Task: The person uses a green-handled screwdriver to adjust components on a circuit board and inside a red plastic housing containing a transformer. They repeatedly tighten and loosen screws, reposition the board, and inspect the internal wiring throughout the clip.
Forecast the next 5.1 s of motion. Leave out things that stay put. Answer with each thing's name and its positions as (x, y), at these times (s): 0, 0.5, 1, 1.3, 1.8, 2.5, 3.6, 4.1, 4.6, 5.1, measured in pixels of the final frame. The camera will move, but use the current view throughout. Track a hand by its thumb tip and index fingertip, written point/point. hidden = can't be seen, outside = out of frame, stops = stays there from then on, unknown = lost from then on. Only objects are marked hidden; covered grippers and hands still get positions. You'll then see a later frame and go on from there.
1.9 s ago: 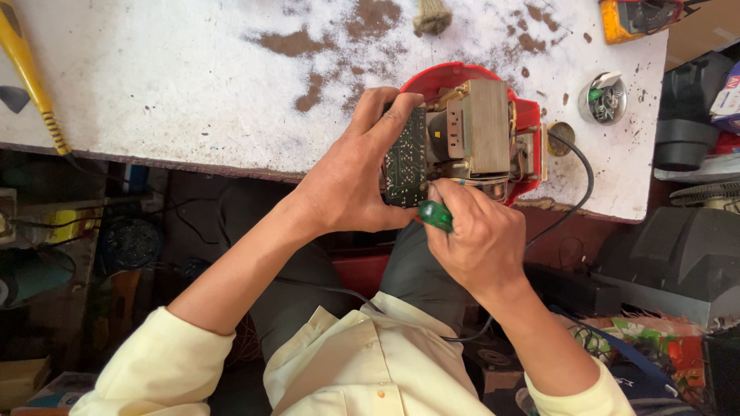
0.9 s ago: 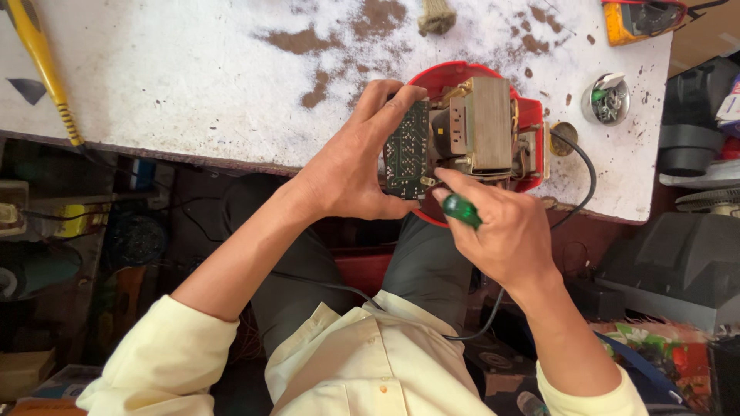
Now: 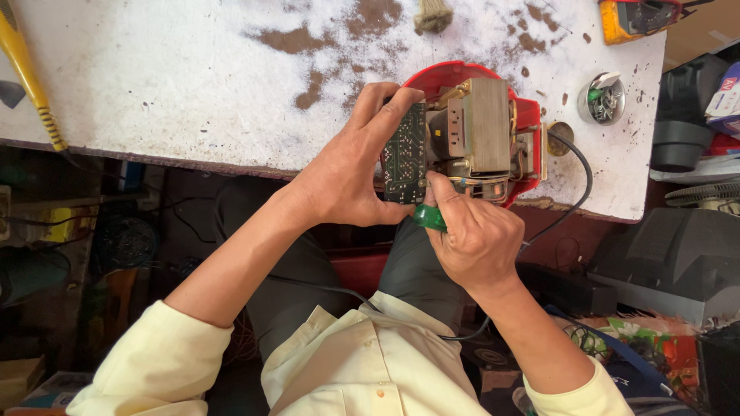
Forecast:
green-handled screwdriver: (430, 216) (552, 229) (625, 207) (635, 186) (630, 190) (626, 189) (628, 182) (623, 188) (621, 191) (613, 192)
green circuit board: (404, 154) (414, 144) (408, 137) (399, 135) (408, 139) (412, 140) (405, 137) (409, 138) (411, 135) (412, 131)
left hand: (409, 207)/(416, 89) (429, 207)/(416, 63) (421, 194)/(412, 74) (404, 188)/(411, 70) (418, 195)/(420, 77) (422, 193)/(426, 76) (414, 199)/(420, 76) (413, 191)/(438, 79) stops
right hand: (427, 196)/(432, 171) (524, 200)/(534, 186) (615, 209)/(626, 192) (626, 200)/(645, 181) (621, 200)/(634, 186) (615, 202)/(634, 185) (621, 197)/(632, 184) (617, 201)/(627, 188) (614, 203)/(625, 191) (606, 207)/(615, 194)

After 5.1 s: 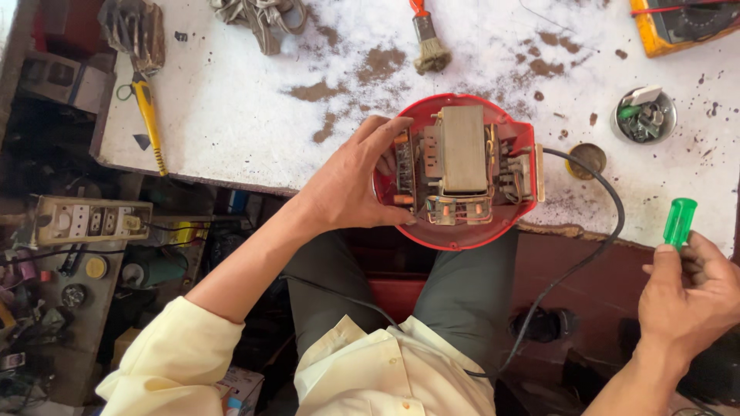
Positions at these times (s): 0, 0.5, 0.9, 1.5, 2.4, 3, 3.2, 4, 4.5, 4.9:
green-handled screwdriver: (676, 231) (668, 224) (671, 235) (683, 247) (674, 243) (684, 239) (676, 232) (652, 210) (674, 221) (674, 221)
red plastic housing with transformer: (458, 169) (458, 169) (458, 169) (458, 169) (458, 169) (458, 169) (458, 169) (458, 169) (443, 170) (451, 159)
left hand: (406, 220)/(410, 118) (406, 222)/(410, 119) (406, 221)/(409, 119) (404, 232)/(400, 115) (428, 195)/(420, 144) (421, 189)/(414, 140) (412, 184)/(398, 132) (338, 188)/(332, 179) (375, 185)/(381, 187) (381, 193)/(385, 180)
right hand: (668, 249)/(681, 234) (665, 246)/(673, 232) (669, 253)/(680, 237) (675, 251)/(688, 236) (684, 240)/(704, 224) (694, 240)/(713, 220) (662, 216)/(676, 198) (677, 228)/(691, 210) (614, 155)/(619, 144) (572, 106)/(576, 105)

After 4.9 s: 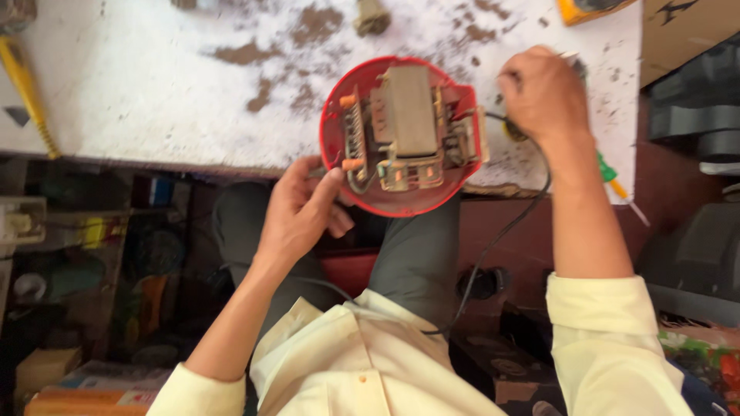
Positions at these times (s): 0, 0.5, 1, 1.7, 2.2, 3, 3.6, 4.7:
green circuit board: (354, 132) (354, 132) (348, 153) (349, 157) (351, 163) (354, 165) (354, 168) (368, 169)
red plastic housing with transformer: (401, 133) (390, 149) (395, 151) (395, 150) (396, 155) (396, 154) (397, 155) (415, 155)
left hand: (335, 173)/(337, 160) (330, 190)/(330, 159) (359, 177)/(337, 146) (358, 179)/(341, 158) (359, 188)/(338, 163) (370, 198)/(340, 118) (364, 224)/(354, 137) (379, 216)/(342, 113)
right hand: (504, 77)/(507, 76) (419, 254)/(415, 249) (376, 186)/(359, 179) (380, 174)/(354, 171) (382, 176)/(351, 173) (386, 179)/(362, 175) (387, 178)/(363, 173) (393, 191)/(386, 179)

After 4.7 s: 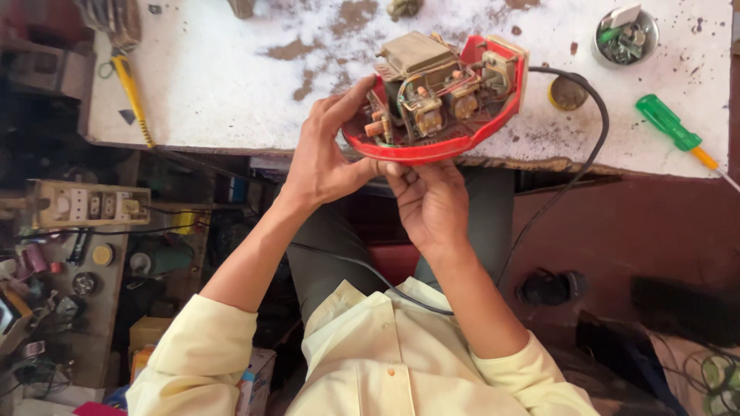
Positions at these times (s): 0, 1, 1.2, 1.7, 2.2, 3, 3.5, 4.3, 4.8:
green circuit board: (379, 118) hidden hidden hidden (383, 106) (380, 145) (376, 139) (377, 143) (380, 144)
red plastic housing with transformer: (430, 104) (450, 13) (455, 11) (454, 24) (435, 90) (434, 138) (431, 135) (430, 133) (431, 128)
left hand: (401, 175)/(366, 73) (406, 17)/(393, 41) (405, 17)/(396, 46) (413, 51)/(401, 61) (399, 157)/(369, 69) (383, 184)/(387, 107) (384, 189)/(384, 109) (384, 210)/(388, 118) (394, 184)/(382, 115)
right hand: (420, 153)/(414, 142) (431, 74)/(435, 70) (415, 73)/(422, 69) (421, 82)/(421, 79) (414, 153)/(409, 138) (412, 172)/(394, 160) (415, 169)/(399, 159) (412, 173)/(395, 160) (442, 168)/(409, 157)

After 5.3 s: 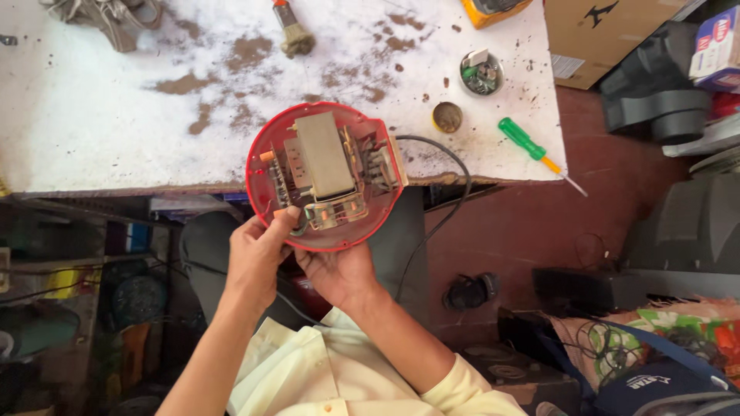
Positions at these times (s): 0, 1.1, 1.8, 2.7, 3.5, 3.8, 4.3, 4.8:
green circuit board: (279, 185) (282, 181) (270, 170) (262, 172) (274, 169) (277, 166) (278, 164) (267, 169)
red plastic housing with transformer: (325, 173) (327, 177) (318, 173) (309, 176) (319, 174) (322, 171) (323, 169) (311, 173)
left hand: (292, 210)/(297, 207) (289, 208)/(298, 204) (271, 203)/(285, 198) (267, 202)/(285, 203) (278, 200)/(287, 201) (280, 199)/(289, 200) (280, 197)/(293, 199) (274, 201)/(286, 199)
right hand: (336, 211)/(312, 206) (449, 171)/(448, 178) (428, 101)/(429, 101) (387, 197)/(386, 193) (452, 134)/(453, 126) (430, 124)/(431, 116) (442, 98)/(446, 98) (344, 235)/(342, 234)

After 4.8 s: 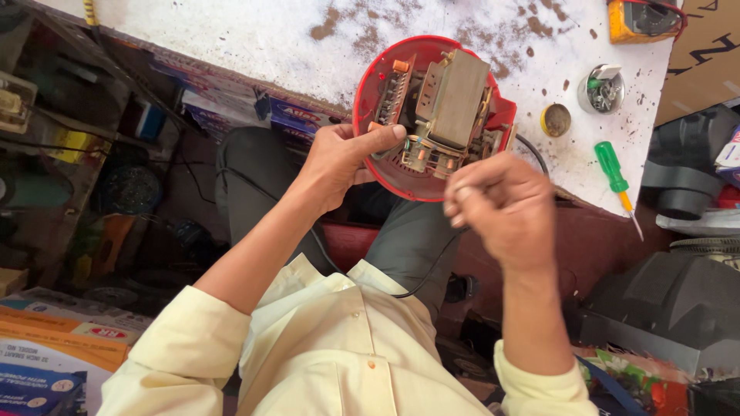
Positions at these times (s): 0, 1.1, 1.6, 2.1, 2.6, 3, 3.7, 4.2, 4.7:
green-handled screwdriver: (616, 180) (616, 180) (616, 180) (616, 180) (616, 180) (616, 180) (616, 180) (630, 170) (684, 232)
right hand: (465, 185)/(469, 184) (386, 157)/(394, 159) (385, 151)/(394, 150) (390, 152)/(397, 148) (394, 157)/(398, 151) (397, 153)/(402, 145) (635, 137)/(635, 125) (610, 176)/(634, 164) (685, 238)/(683, 229)

